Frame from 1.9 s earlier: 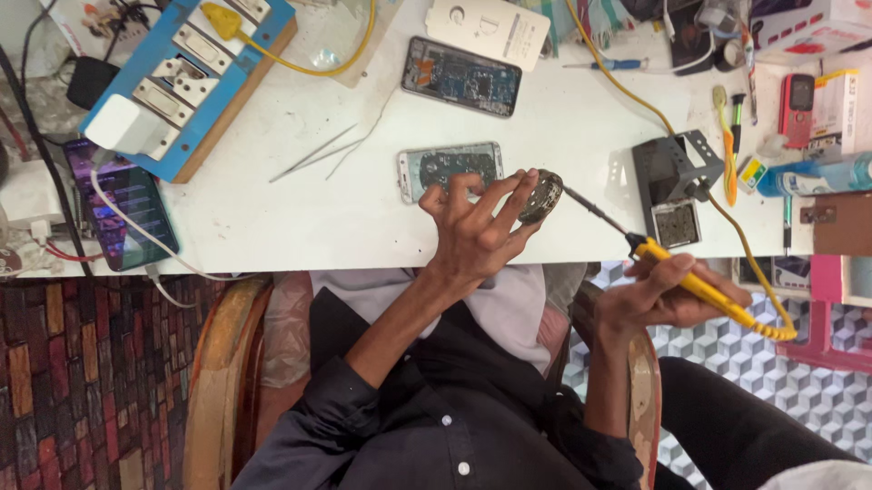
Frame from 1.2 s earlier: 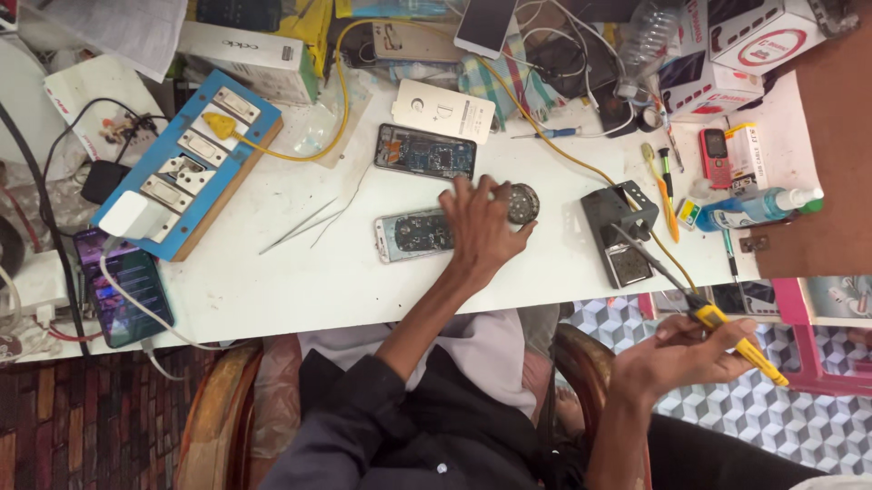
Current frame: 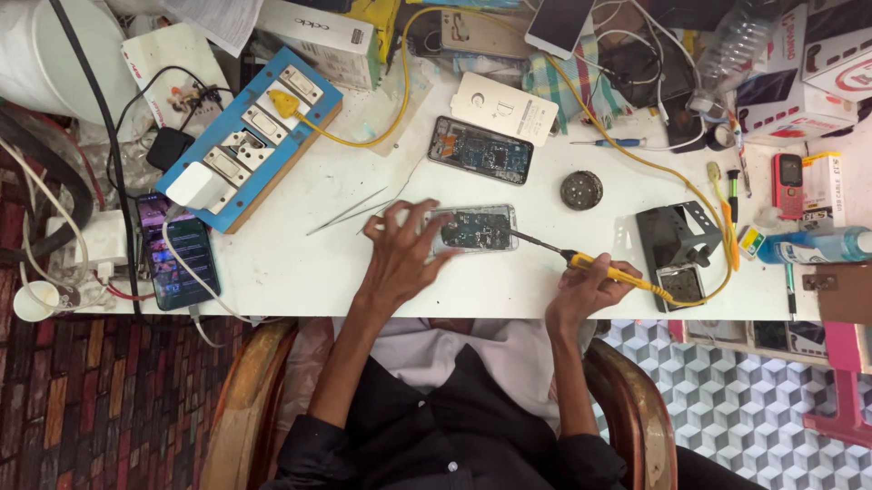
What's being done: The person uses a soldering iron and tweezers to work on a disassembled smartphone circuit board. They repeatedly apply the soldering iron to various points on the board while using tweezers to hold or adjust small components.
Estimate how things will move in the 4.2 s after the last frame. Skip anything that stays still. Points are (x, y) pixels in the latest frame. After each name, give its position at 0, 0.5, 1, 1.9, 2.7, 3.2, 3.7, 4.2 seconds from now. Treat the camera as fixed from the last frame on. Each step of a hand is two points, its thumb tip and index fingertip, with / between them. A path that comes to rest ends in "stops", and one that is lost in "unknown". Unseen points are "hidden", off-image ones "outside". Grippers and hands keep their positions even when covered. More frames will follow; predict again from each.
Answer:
metal tweezers: (346, 214) (346, 214) (346, 214) (346, 214) (346, 214) (346, 214) (387, 224) (362, 197)
thin solder wire: (403, 189) (368, 219) (363, 242) (356, 278) (355, 247) (414, 136) (415, 150) (415, 150)
left hand: (453, 245)/(445, 221) (440, 156)/(436, 148) (430, 225)/(428, 217) (416, 243)/(426, 222) (436, 221)/(443, 219) (467, 149)/(476, 150) (382, 214)/(372, 183) (336, 227)/(337, 221)

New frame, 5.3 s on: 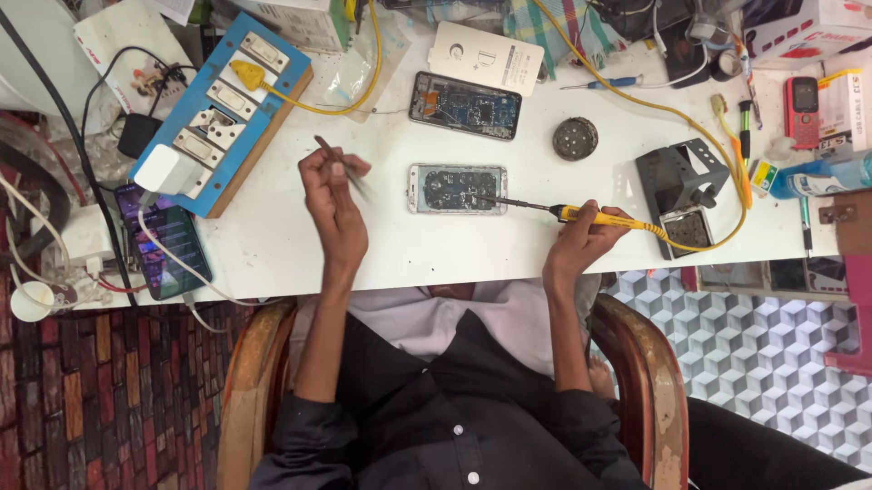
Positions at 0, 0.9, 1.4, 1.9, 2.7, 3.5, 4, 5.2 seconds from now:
yellow soldering iron: (575, 214) (574, 212) (574, 216) (573, 211) (572, 215) (575, 217) (573, 215) (574, 190)
metal tweezers: (342, 166) (407, 175) (411, 183) (430, 187) (437, 192) (438, 190) (437, 189) (431, 185)
left hand: (343, 163)/(347, 155) (412, 170)/(422, 164) (419, 178)/(426, 169) (438, 182)/(443, 181) (442, 189)/(448, 196) (443, 190)/(449, 198) (443, 188)/(450, 194) (443, 182)/(443, 196)
right hand: (599, 193)/(609, 200) (596, 191)/(607, 197) (601, 191)/(611, 197) (598, 188)/(604, 195) (597, 195)/(610, 198) (600, 198)/(607, 203) (598, 196)/(605, 204) (580, 181)/(587, 190)

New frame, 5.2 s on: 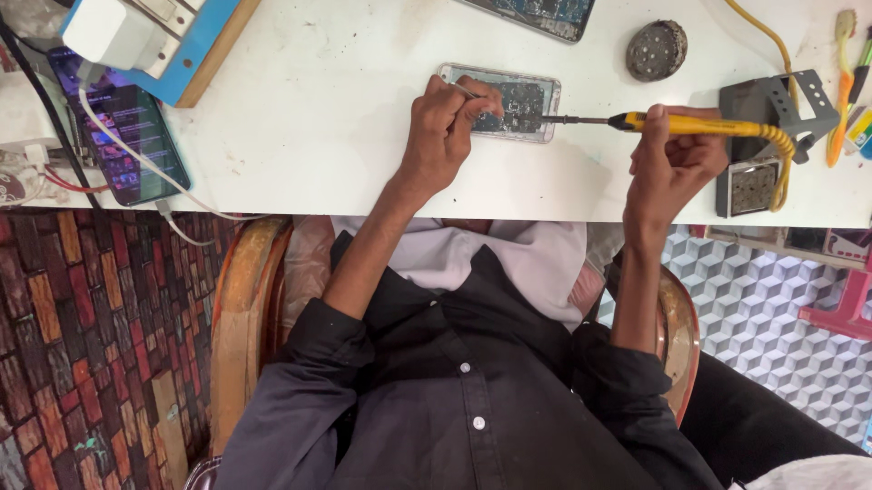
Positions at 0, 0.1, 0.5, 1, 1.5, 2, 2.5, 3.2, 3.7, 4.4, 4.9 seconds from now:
yellow soldering iron: (646, 122) (641, 133) (636, 153) (630, 163) stops
left hand: (487, 93)/(484, 112) (486, 94)/(483, 113) (482, 95)/(486, 107) (482, 97)/(486, 109) (475, 90)/(493, 58) (472, 96)/(482, 105) (470, 89)/(481, 101) (480, 99)/(488, 112) (477, 98)/(478, 117) (476, 97)/(478, 114) (469, 97)/(477, 111)
right hand: (658, 112)/(662, 124) (662, 110)/(658, 130) (657, 138)/(643, 153) (656, 151)/(639, 166) (657, 150)/(641, 160) (658, 149)/(640, 160) (657, 148)/(644, 156) (658, 143)/(649, 153) (658, 150)/(644, 159) (647, 146)/(642, 158) (649, 146)/(648, 156)

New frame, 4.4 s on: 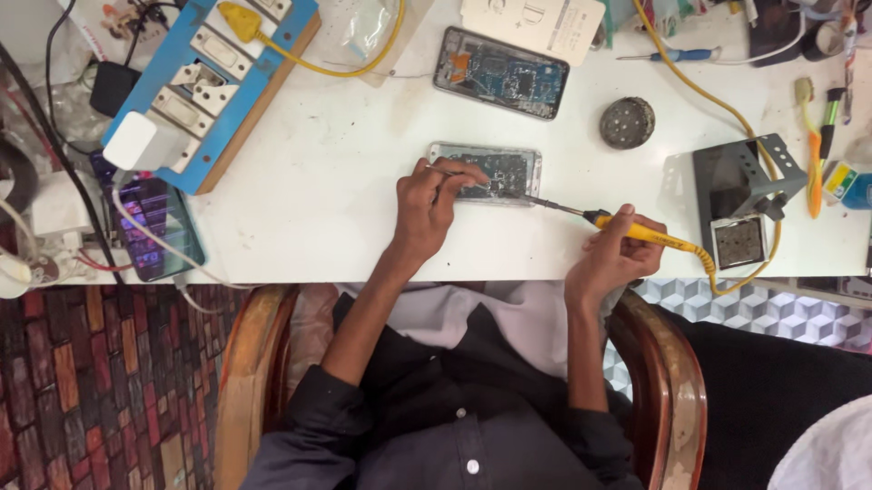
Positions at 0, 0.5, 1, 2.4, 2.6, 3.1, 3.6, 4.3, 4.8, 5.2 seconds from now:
left hand: (462, 173)/(464, 188) (456, 173)/(464, 184) (458, 175)/(468, 183) (458, 170)/(473, 173) (458, 165)/(473, 170) (460, 166)/(473, 149) (455, 172)/(473, 158) stops

